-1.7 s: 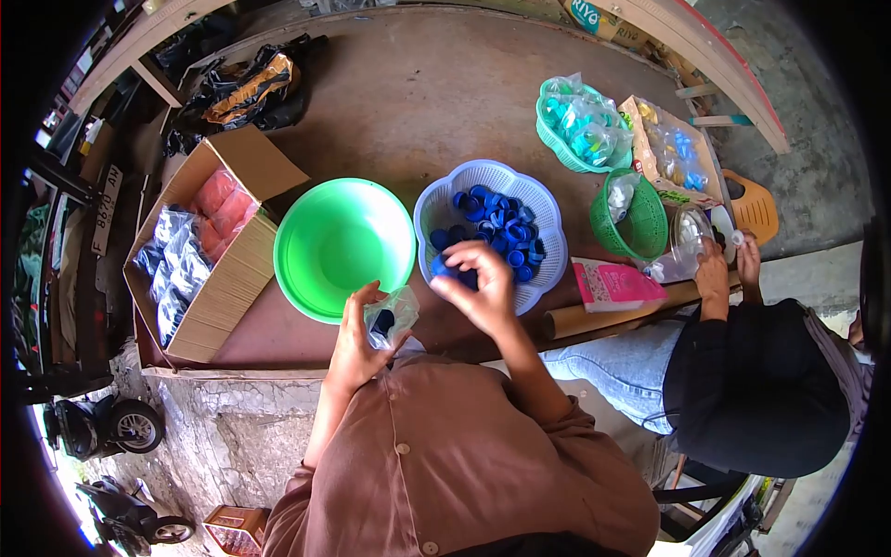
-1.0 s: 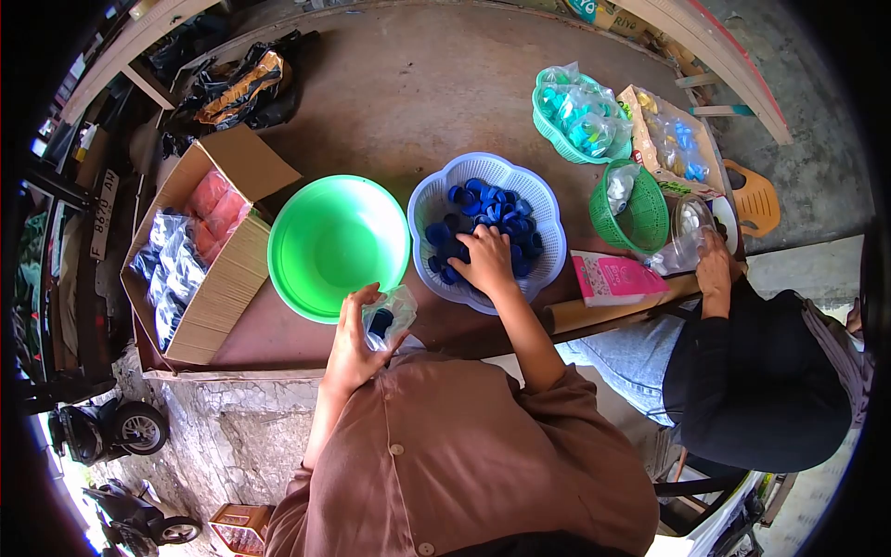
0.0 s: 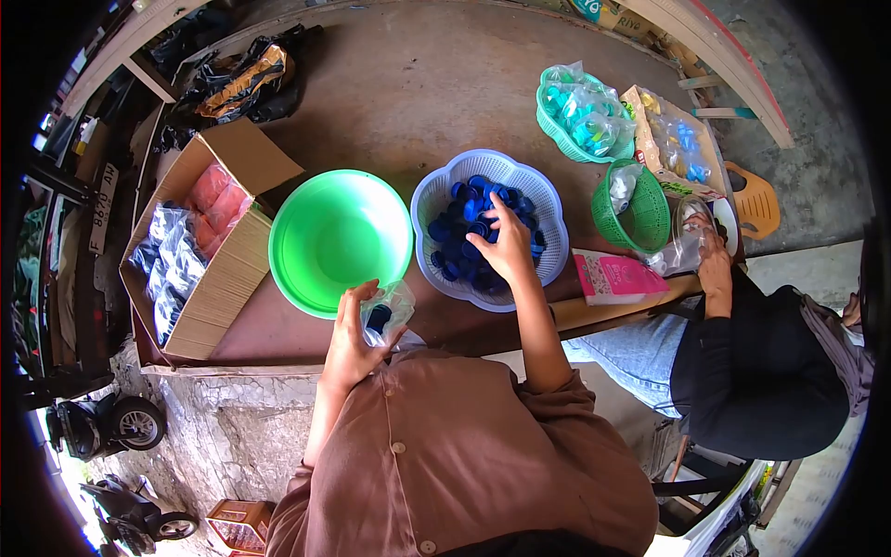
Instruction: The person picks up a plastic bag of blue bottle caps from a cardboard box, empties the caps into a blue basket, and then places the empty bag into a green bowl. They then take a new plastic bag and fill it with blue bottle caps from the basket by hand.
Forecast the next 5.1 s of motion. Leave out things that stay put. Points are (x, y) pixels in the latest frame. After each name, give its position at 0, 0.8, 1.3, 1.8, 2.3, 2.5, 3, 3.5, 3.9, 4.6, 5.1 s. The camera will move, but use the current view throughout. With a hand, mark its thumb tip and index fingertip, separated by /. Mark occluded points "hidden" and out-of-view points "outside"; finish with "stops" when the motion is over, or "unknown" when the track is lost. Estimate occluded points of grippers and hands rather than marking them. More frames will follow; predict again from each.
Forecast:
blue bottle cap: hidden (477, 237) (478, 238) (401, 306) hidden hidden hidden hidden hidden hidden hidden
blue bottle cap: hidden hidden hidden hidden hidden hidden (490, 249) (485, 237) (477, 244) (459, 262) hidden
right hand: (472, 236)/(481, 213) (480, 235)/(482, 231) (481, 248)/(477, 246) (417, 313)/(415, 301) (505, 252)/(498, 247) (502, 259)/(496, 255) (497, 251)/(493, 245) (491, 238)/(488, 228) (468, 240)/(473, 233) (471, 265)/(463, 265) (480, 247)/(487, 243)

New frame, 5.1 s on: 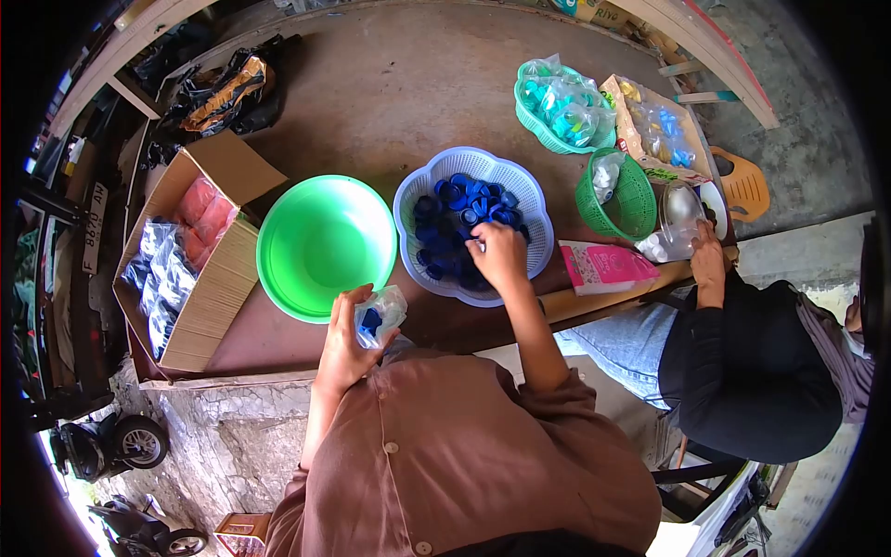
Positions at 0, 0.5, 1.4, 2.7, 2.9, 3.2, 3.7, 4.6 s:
right hand: (464, 244)/(471, 239) (481, 250)/(479, 238) (471, 271)/(474, 264) (460, 272)/(456, 254) (464, 269)/(461, 242) (464, 281)/(460, 238) (487, 257)/(471, 231) (485, 262)/(477, 256)

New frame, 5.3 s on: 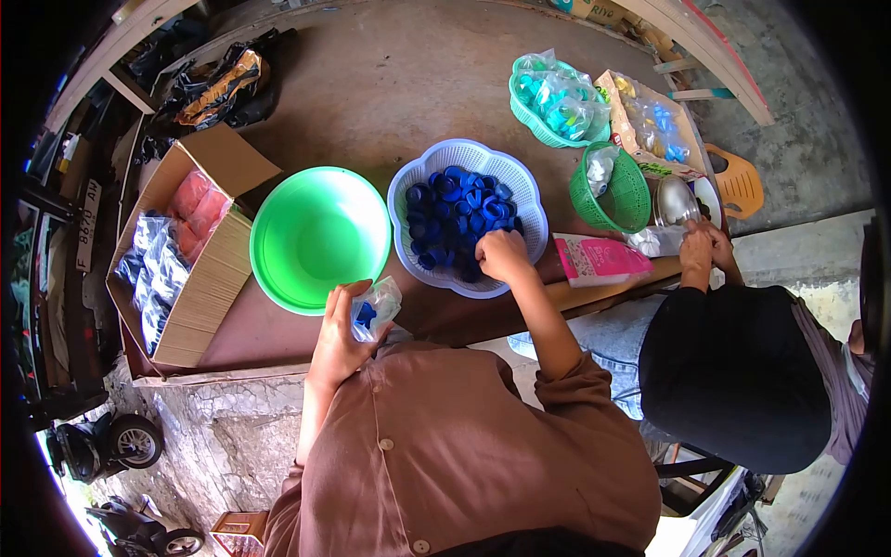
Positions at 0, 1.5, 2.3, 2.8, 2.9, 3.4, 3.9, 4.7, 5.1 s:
blue bottle cap: hidden hidden hidden hidden hidden (502, 236) (375, 313) hidden hidden
right hand: (482, 267)/(480, 262) (483, 224)/(478, 225) (495, 248)/(501, 240) (490, 246)/(502, 240) (487, 242)/(501, 239) (516, 248)/(503, 217) (377, 326)/(368, 301) (462, 268)/(469, 251) (509, 233)/(518, 219)

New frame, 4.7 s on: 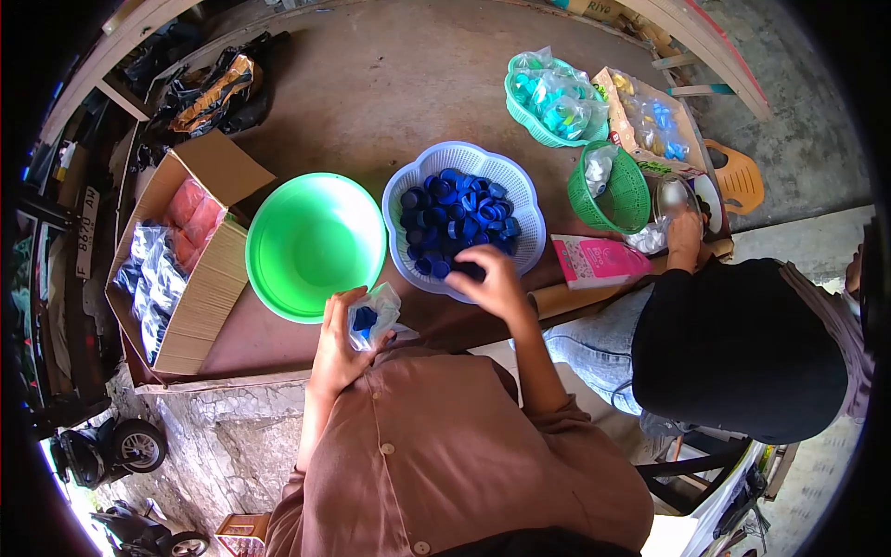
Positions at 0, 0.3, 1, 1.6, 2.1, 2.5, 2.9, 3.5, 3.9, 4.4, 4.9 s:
blue bottle cap: hidden hidden hidden (506, 227) (463, 239) (478, 258) (451, 245) hidden hidden hidden hidden
blue bottle cap: hidden hidden hidden hidden hidden (500, 220) (444, 220) hidden hidden hidden hidden
blue bottle cap: hidden hidden hidden hidden hidden hidden hidden hidden (492, 252) (473, 261) (476, 266)
right hand: (458, 273)/(465, 255) (507, 235)/(516, 221) (503, 239)/(507, 214) (498, 245)/(516, 211) (468, 250)/(480, 221) (520, 219)/(488, 203) (450, 225)/(447, 200) (496, 247)/(497, 236) (488, 262)/(489, 250) (479, 256)/(473, 248) (477, 263)/(474, 254)

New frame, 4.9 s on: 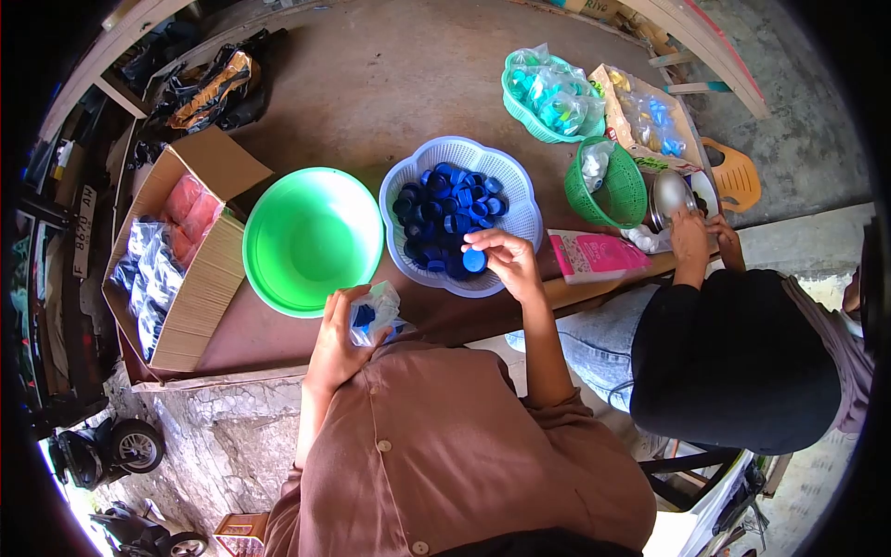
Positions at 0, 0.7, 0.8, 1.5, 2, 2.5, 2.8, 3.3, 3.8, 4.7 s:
blue bottle cap: hidden hidden hidden hidden hidden hidden hidden (490, 216) (358, 320) hidden
right hand: (475, 256)/(472, 248) (486, 228)/(499, 219) (478, 221)/(498, 209) (452, 261)/(462, 246) (455, 242)/(457, 230) (462, 234)/(462, 208) (464, 232)/(464, 212) (504, 205)/(487, 215) (369, 331)/(369, 308) (462, 237)/(468, 210)

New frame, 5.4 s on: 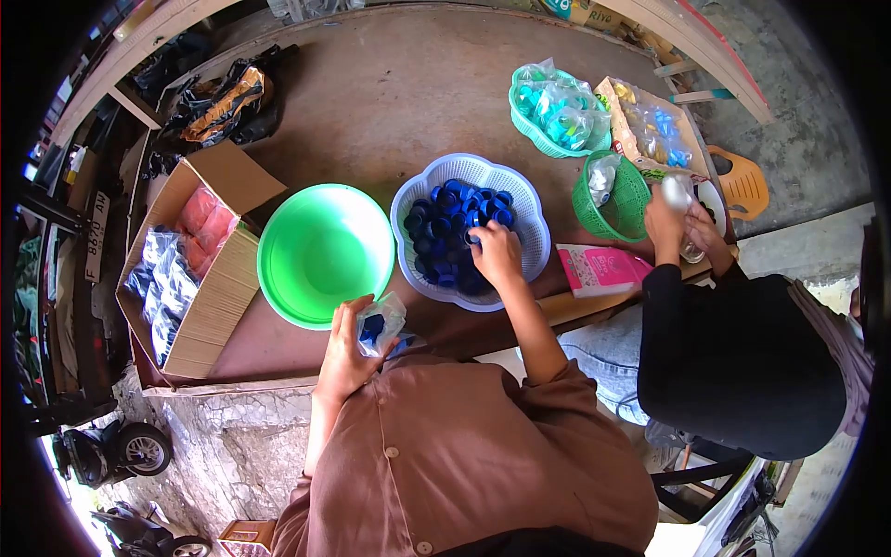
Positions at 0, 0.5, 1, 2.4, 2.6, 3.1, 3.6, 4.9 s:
clear plastic bag: (380, 324) (380, 323) (380, 327) (386, 347) (398, 347) (434, 327) (440, 362) (436, 350)
blue bottle cap: (473, 237) (463, 240) (373, 321) hidden hidden hidden hidden hidden
left hand: (393, 342)/(367, 296) (393, 340)/(366, 294) (393, 340)/(368, 295) (399, 367)/(360, 302) (402, 368)/(384, 306) (427, 363)/(428, 332) (412, 365)/(417, 354) (415, 344)/(410, 327)
right hand: (473, 244)/(471, 236) (478, 239)/(478, 248) (410, 304)/(402, 296) (395, 352)/(385, 320) (403, 350)/(393, 318) (430, 336)/(430, 311) (465, 360)/(452, 338) (471, 347)/(466, 319)

